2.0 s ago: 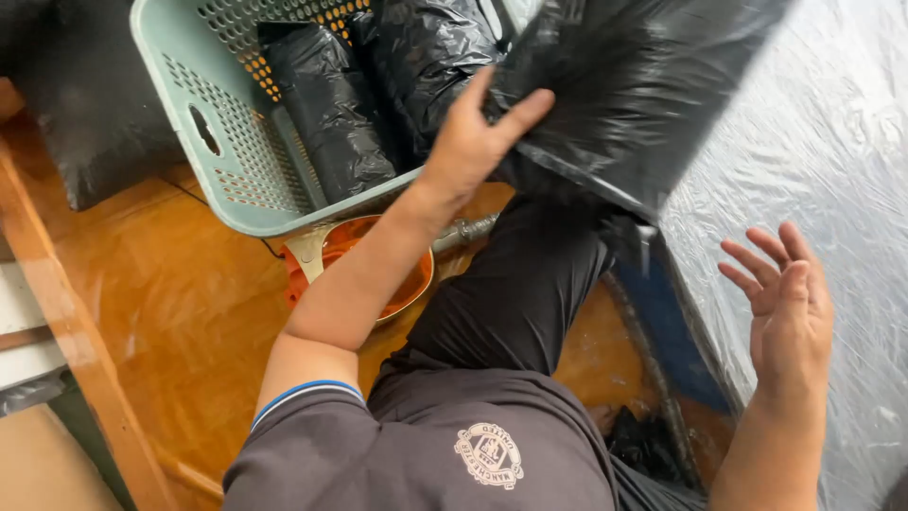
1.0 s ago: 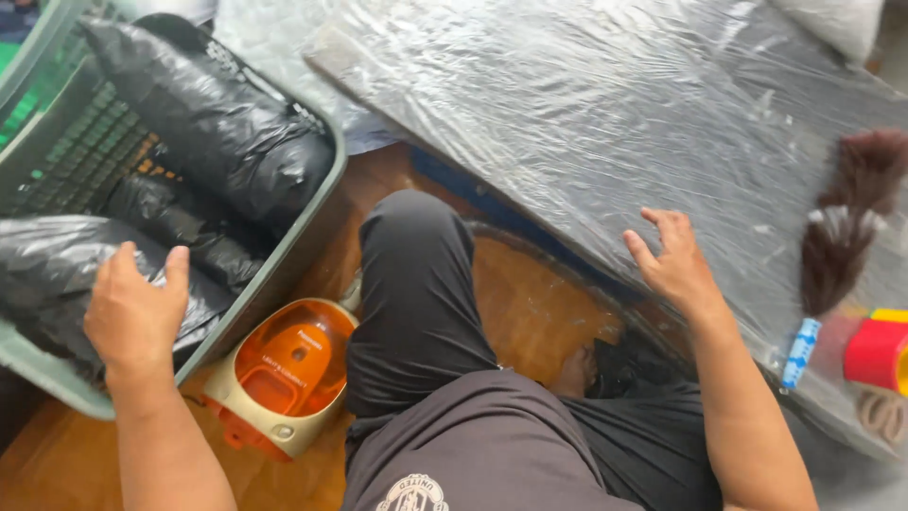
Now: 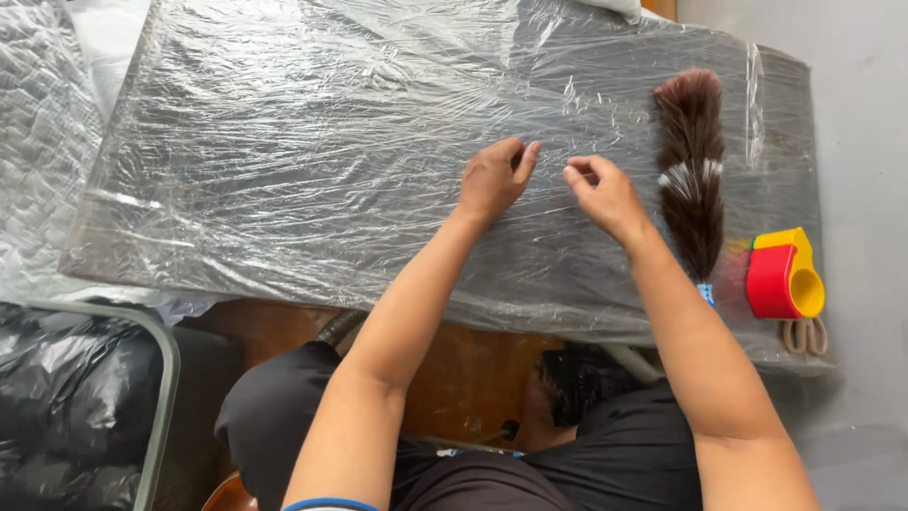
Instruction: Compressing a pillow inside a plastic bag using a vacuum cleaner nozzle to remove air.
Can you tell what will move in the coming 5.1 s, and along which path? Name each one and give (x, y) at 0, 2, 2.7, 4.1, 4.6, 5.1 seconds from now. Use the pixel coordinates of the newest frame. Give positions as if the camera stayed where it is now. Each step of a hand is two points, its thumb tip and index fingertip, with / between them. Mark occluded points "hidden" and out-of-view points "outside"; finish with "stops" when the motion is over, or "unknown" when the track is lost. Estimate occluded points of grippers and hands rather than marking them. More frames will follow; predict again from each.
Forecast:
white pillow in clear plastic bag: (610, 6) outside (463, 211) (470, 237) (468, 243) (460, 240)
feather duster with blue handle: (691, 192) (691, 192) (691, 192) (721, 180) (629, 206) (603, 203)
left hand: (536, 148)/(516, 167) (536, 126)/(530, 130) (296, 173)/(343, 164) (359, 187)/(329, 204) (338, 176)/(317, 213) (316, 173)/(297, 174)
right hand: (567, 172)/(570, 166) outside (607, 261)/(611, 245) (722, 254)/(741, 254) (664, 263)/(677, 249) (643, 283)/(663, 263)

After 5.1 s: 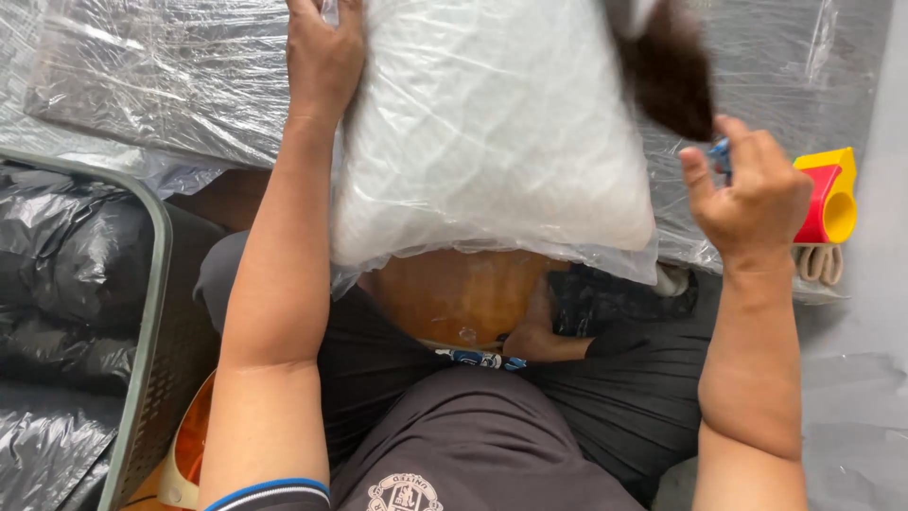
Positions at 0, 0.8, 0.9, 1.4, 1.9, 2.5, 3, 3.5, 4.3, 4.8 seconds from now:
white pillow in clear plastic bag: (490, 121) (493, 92) (496, 111) (505, 96) (508, 115) (502, 88) (510, 110) (517, 131) (489, 131) (490, 129)
feather duster with blue handle: (664, 57) outside outside (605, 9) (639, 61) (621, 183) (813, 169) (761, 104) (715, 114) (726, 116)
left hand: outside/(328, 1) outside/(342, 15) outside/(341, 19) outside/(350, 10) (373, 23)/(361, 23) (359, 104)/(338, 93) unknown
right hand: (696, 143)/(722, 121) (707, 50)/(725, 17) (662, 22)/outside outside (706, 167)/(716, 148) (799, 262)/(796, 270) (774, 252)/(754, 251) (659, 204)/(668, 208) (656, 194)/(665, 215) (664, 194)/(668, 203)

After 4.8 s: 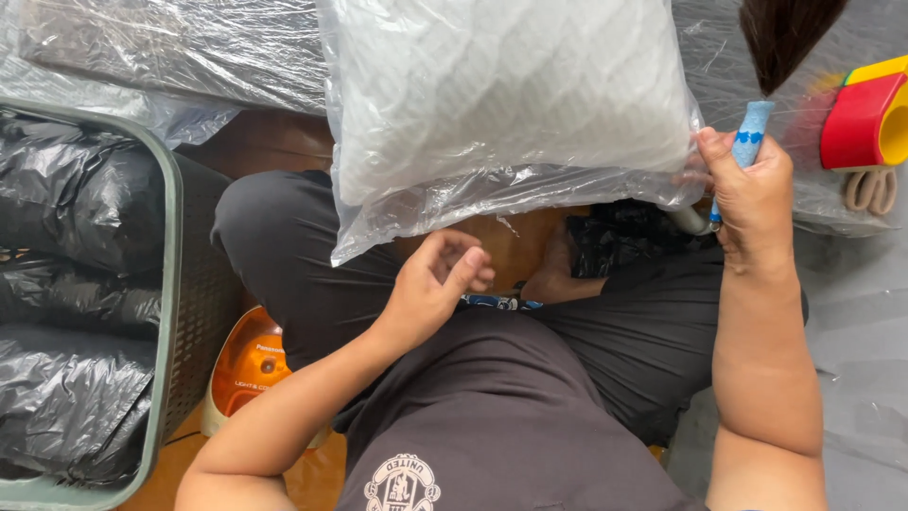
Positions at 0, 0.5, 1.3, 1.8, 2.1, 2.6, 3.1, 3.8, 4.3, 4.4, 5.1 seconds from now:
white pillow in clear plastic bag: (504, 71) (502, 62) (501, 56) (491, 55) (498, 57) (492, 30) (499, 1) (566, 18) outside outside outside
feather duster with blue handle: (783, 35) (783, 32) (790, 13) (783, 3) (444, 241) outside outside outside (420, 19) outside outside
left hand: (475, 260)/(477, 249) (457, 217)/(473, 222) (432, 215)/(454, 214) (422, 226)/(435, 217) (439, 263)/(443, 244) (457, 280)/(456, 293) (414, 43)/(326, 5) outside (306, 38)/(307, 27) (304, 25)/(307, 11) (242, 35)/(260, 15)
right hand: (708, 134)/(711, 144) (700, 150)/(723, 160) (705, 144)/(721, 152) (743, 120)/(734, 163) (620, 233)/(650, 219) (740, 51)/(726, 97) (668, 36)/(644, 33) outside (655, 82)/(647, 33) outside outside

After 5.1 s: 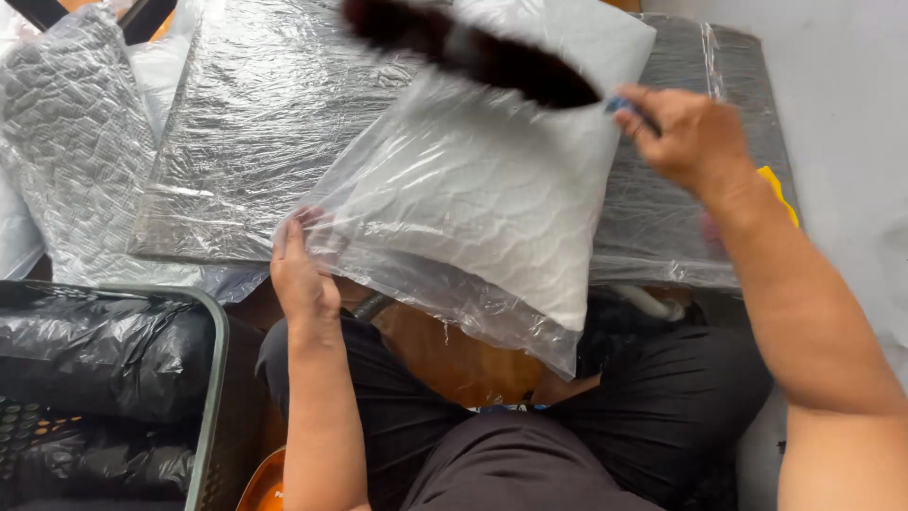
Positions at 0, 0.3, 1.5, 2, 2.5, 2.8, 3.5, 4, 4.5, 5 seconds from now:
white pillow in clear plastic bag: (490, 163) (486, 165) (450, 107) (455, 107) (443, 111) (429, 114) (374, 133) (365, 137) (333, 131) (336, 155)
feather duster with blue handle: (482, 57) (692, 79) (726, 255) (667, 118) (685, 111) (612, 97) (496, 231) (429, 196) (304, 191) (315, 43)
left hand: (290, 221)/(301, 207) (257, 219)/(273, 207) (246, 192)/(198, 179) (420, 186)/(404, 191) (298, 124)/(278, 144) (566, 229)/(560, 249) (202, 282)/(225, 270) (326, 214)/(236, 194) (364, 230)/(282, 195) (372, 240)/(294, 201)
right hand: (629, 109)/(638, 87) (694, 158)/(704, 150) (621, 239)/(625, 226) (672, 190)/(675, 196) (678, 191)/(685, 206) (650, 183)/(655, 190) (572, 239)/(576, 224) (529, 229)/(538, 211) (472, 109)/(470, 94) (449, 26)/(475, 24)

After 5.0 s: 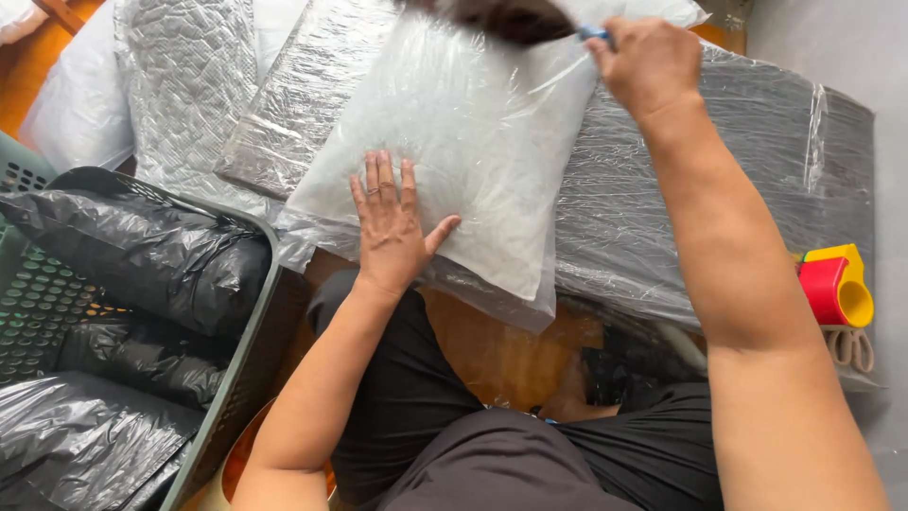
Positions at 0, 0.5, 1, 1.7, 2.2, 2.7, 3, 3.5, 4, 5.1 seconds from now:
white pillow in clear plastic bag: (454, 128) (468, 119) (492, 121) (487, 108) (606, 121) (575, 202) (574, 200) (576, 205) (566, 208) (585, 212)
feather duster with blue handle: (497, 14) (628, 71) (765, 143) (813, 179) (813, 179) (757, 182) (800, 154) (627, 82) (672, 108) (811, 207)
left hand: (460, 217)/(404, 160) (456, 209)/(399, 157) (445, 202)/(390, 155) (387, 130)/(354, 139) (452, 183)/(468, 207) (415, 282)/(454, 284) (440, 290)/(455, 286) (413, 297)/(430, 271) (402, 287)/(441, 279) (354, 267)/(354, 252)
right hand: (595, 34)/(620, 39) (620, 191)/(616, 203) (727, 231)/(734, 238) (546, 184)/(541, 187) (534, 180)/(561, 97) (732, 266)/(773, 265) (798, 243)/(803, 253) (695, 182)/(705, 144) (726, 216)/(741, 184) (760, 298)/(816, 281)

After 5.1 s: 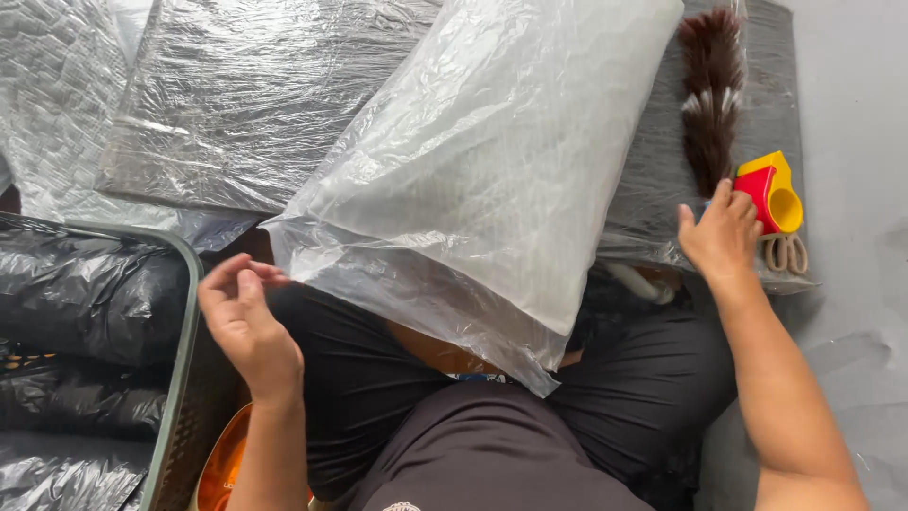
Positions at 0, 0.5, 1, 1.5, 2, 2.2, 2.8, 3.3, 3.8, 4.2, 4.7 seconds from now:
white pillow in clear plastic bag: (490, 163) (470, 158) (473, 164) (480, 142) (471, 135) (467, 135) (473, 138) (481, 137) (475, 153) (467, 158) (480, 165)
left hand: (247, 277)/(244, 260) (261, 164)/(285, 186) (303, 193)/(301, 169) (331, 221)/(332, 198) (335, 185)/(339, 177) (368, 210)/(378, 209) (459, 246)/(459, 256) (496, 266)/(503, 272) (513, 269)/(515, 262) (506, 267)/(512, 276) (507, 266)/(513, 275)
right hand: (684, 210)/(731, 183) (585, 178)/(597, 171) (582, 177)/(591, 158) (606, 117)/(601, 85) (602, 122)/(610, 109) (597, 174)/(574, 183) (578, 241)/(580, 245) (600, 248)/(596, 257) (577, 256)/(579, 272) (581, 257)/(586, 283) (535, 312)/(553, 293)

